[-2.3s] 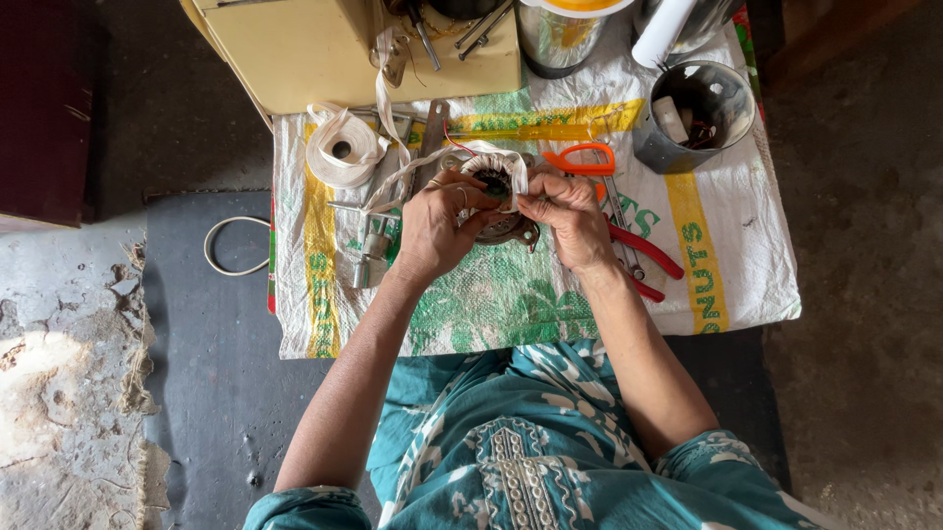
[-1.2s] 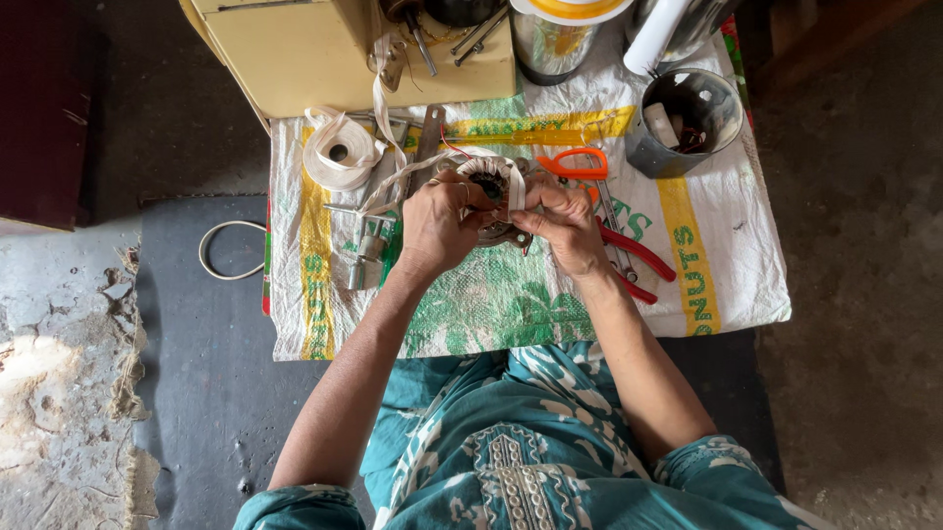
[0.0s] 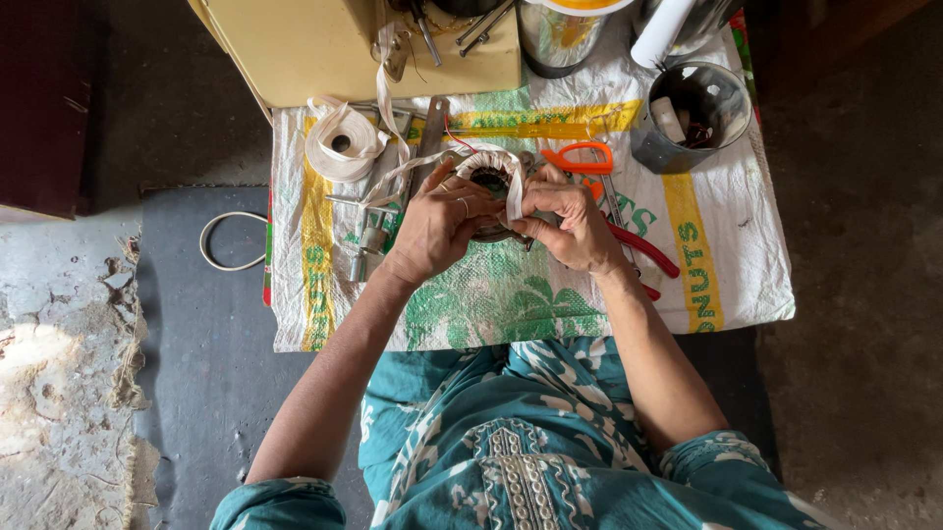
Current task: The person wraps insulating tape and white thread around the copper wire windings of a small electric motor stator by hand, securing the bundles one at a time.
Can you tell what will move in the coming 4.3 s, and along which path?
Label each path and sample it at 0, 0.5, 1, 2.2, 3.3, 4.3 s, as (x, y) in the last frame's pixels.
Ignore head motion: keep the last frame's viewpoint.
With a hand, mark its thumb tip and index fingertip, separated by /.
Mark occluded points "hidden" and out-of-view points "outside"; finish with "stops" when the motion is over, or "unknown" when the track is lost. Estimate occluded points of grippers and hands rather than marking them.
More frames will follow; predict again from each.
left hand: (487, 219)/(499, 208) (488, 218)/(497, 209) (494, 218)/(498, 207) (486, 216)/(500, 210) (500, 212)/(493, 206) (486, 182)/(479, 172)
right hand: (508, 231)/(524, 227) (510, 239)/(513, 231) (509, 242)/(508, 230) (509, 243)/(524, 237) (514, 238)/(512, 229) (505, 186)/(516, 195)

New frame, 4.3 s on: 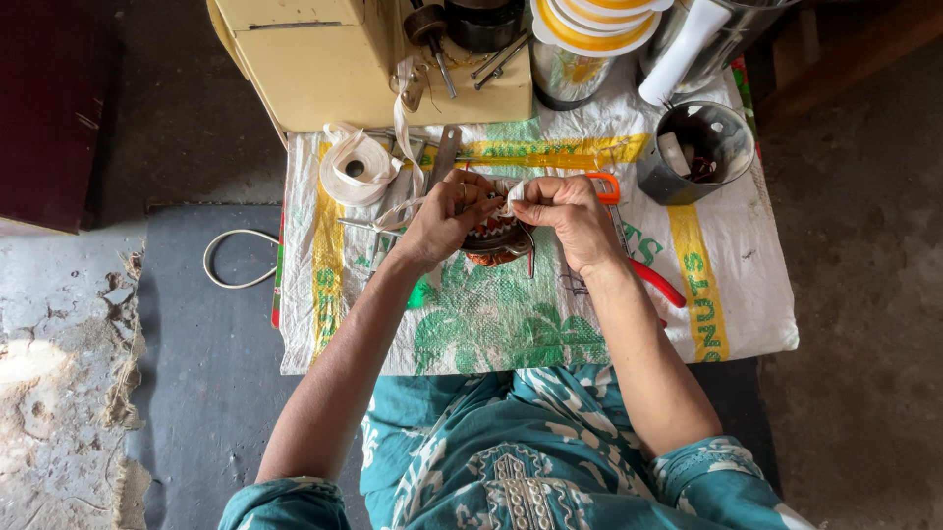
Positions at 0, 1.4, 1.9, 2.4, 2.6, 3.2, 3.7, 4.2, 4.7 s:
strip of white cotton insulating tape: (516, 194) (517, 199) (521, 206) (525, 225) (525, 225) (515, 218) (513, 223) (520, 235) (523, 234)
left hand: (495, 205)/(488, 195) (497, 208)/(499, 206) (498, 216)/(491, 208) (501, 248)/(497, 241) (503, 251)/(498, 243) (506, 266)/(497, 252) (504, 271)/(496, 253) (491, 267)/(495, 251) (504, 261)/(496, 249)
right hand: (514, 209)/(525, 217) (515, 215)/(519, 217) (518, 227)/(521, 224) (523, 266)/(527, 262) (521, 260)/(524, 259) (510, 242)/(514, 246) (509, 255)/(517, 257) (510, 285)/(515, 283) (514, 282)/(518, 280)

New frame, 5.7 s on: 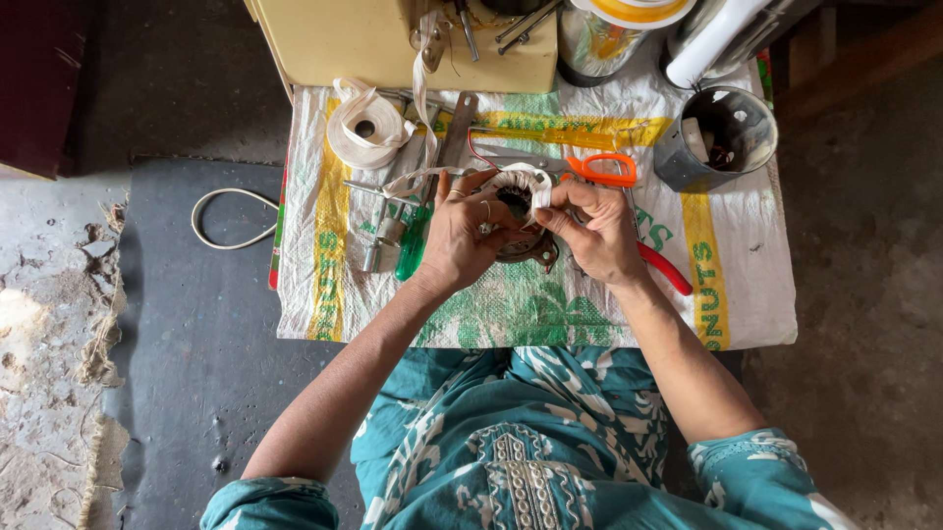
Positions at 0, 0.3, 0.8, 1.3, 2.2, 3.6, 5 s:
small motor stator with copper windings: (516, 213) (519, 215) (511, 213) (508, 214) (512, 212) (499, 195) (498, 198)
strip of white cotton insulating tape: (539, 191) (534, 191) (540, 206) (535, 209) (540, 206) (628, 239) (629, 229)
left hand: (517, 240)/(516, 231) (509, 232)/(518, 235) (494, 241)/(514, 240) (520, 239)/(512, 234) (516, 227)/(518, 222) (496, 184)/(497, 184) (496, 191)/(495, 192)
right hand: (536, 215)/(538, 213) (536, 222)/(542, 219) (553, 257)/(552, 251) (546, 257)/(544, 250) (544, 259)/(538, 245) (715, 219)/(692, 203) (659, 182)/(664, 180)

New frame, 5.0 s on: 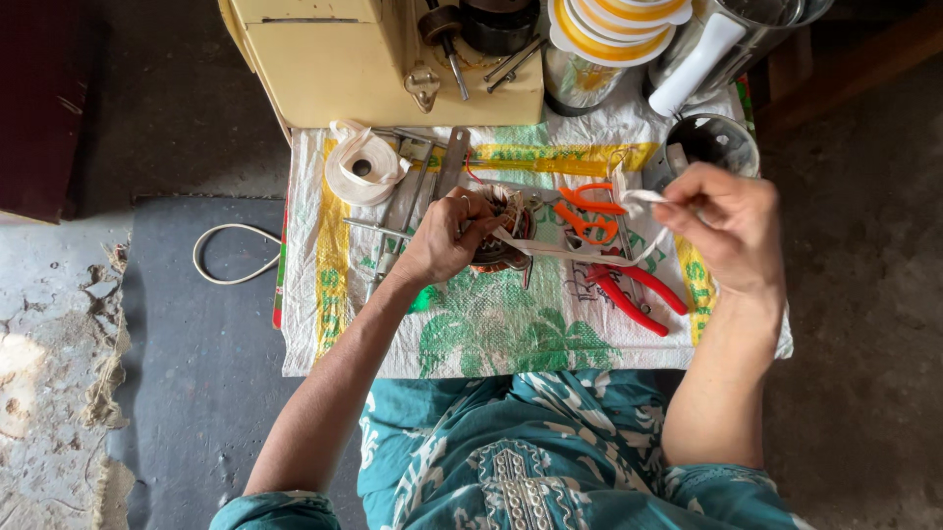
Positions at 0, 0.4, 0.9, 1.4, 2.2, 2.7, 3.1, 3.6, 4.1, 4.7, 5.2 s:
strip of white cotton insulating tape: (619, 256) (606, 261) (592, 260) (579, 257) (530, 244) (523, 313) (514, 328) (493, 320) (491, 322) (493, 327) (493, 330)
left hand: (490, 223)/(489, 224) (488, 217)/(483, 217) (485, 217)/(483, 216) (489, 217)/(486, 219) (491, 214)/(487, 216) (491, 219)/(486, 222) (489, 223)/(487, 226) (489, 227)/(490, 226) (493, 236)/(493, 230) (502, 257)/(507, 253) (504, 255)/(507, 250)
right hand: (644, 212)/(649, 209) (618, 223)/(628, 222) (609, 150)/(624, 154) (622, 145)/(623, 133) (538, 283)/(549, 275) (478, 370)/(486, 369) (572, 267)/(569, 259) (520, 265)/(526, 265) (517, 263)/(519, 262) (528, 281)/(527, 280) (521, 279)/(520, 276)

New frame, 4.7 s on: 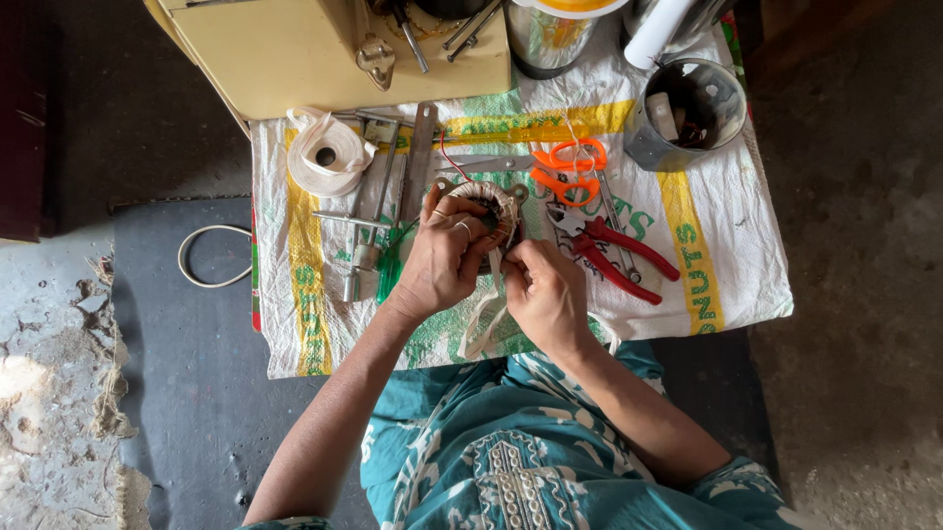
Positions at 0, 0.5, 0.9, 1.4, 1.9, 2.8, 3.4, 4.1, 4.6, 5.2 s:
strip of white cotton insulating tape: (483, 317) (484, 320) (483, 323) (482, 321) (518, 300) (520, 292) (516, 294) (546, 168) (504, 286) (553, 162)
right hand: (517, 265)/(516, 264) (509, 264)/(508, 261) (514, 270)/(511, 262) (512, 255)/(520, 247) (509, 219)/(494, 219) (484, 220)/(504, 229) (482, 196)/(482, 192) (678, 4)/(701, 22) (511, 221)/(499, 223) (632, 80)/(632, 85)

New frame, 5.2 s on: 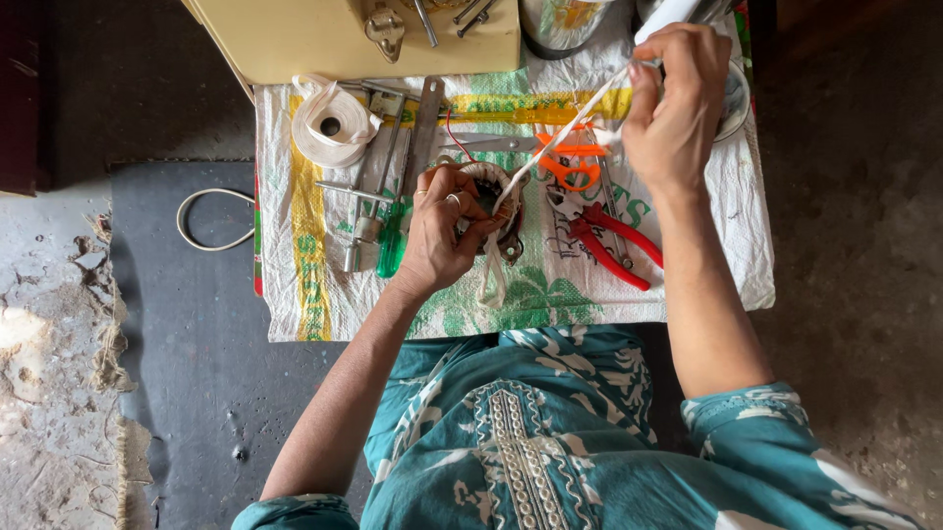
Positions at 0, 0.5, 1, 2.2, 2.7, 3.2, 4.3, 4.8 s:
strip of white cotton insulating tape: (560, 138) (517, 177) (513, 259) (517, 242) (516, 245) (510, 254) (495, 252) (501, 258)
right hand: (647, 55)/(647, 60) (487, 273)/(498, 275) (558, 261)/(558, 250) (542, 262)/(549, 265) (537, 254)/(529, 258) (515, 292)/(532, 289) (485, 318)/(503, 300) (507, 194)/(494, 181)

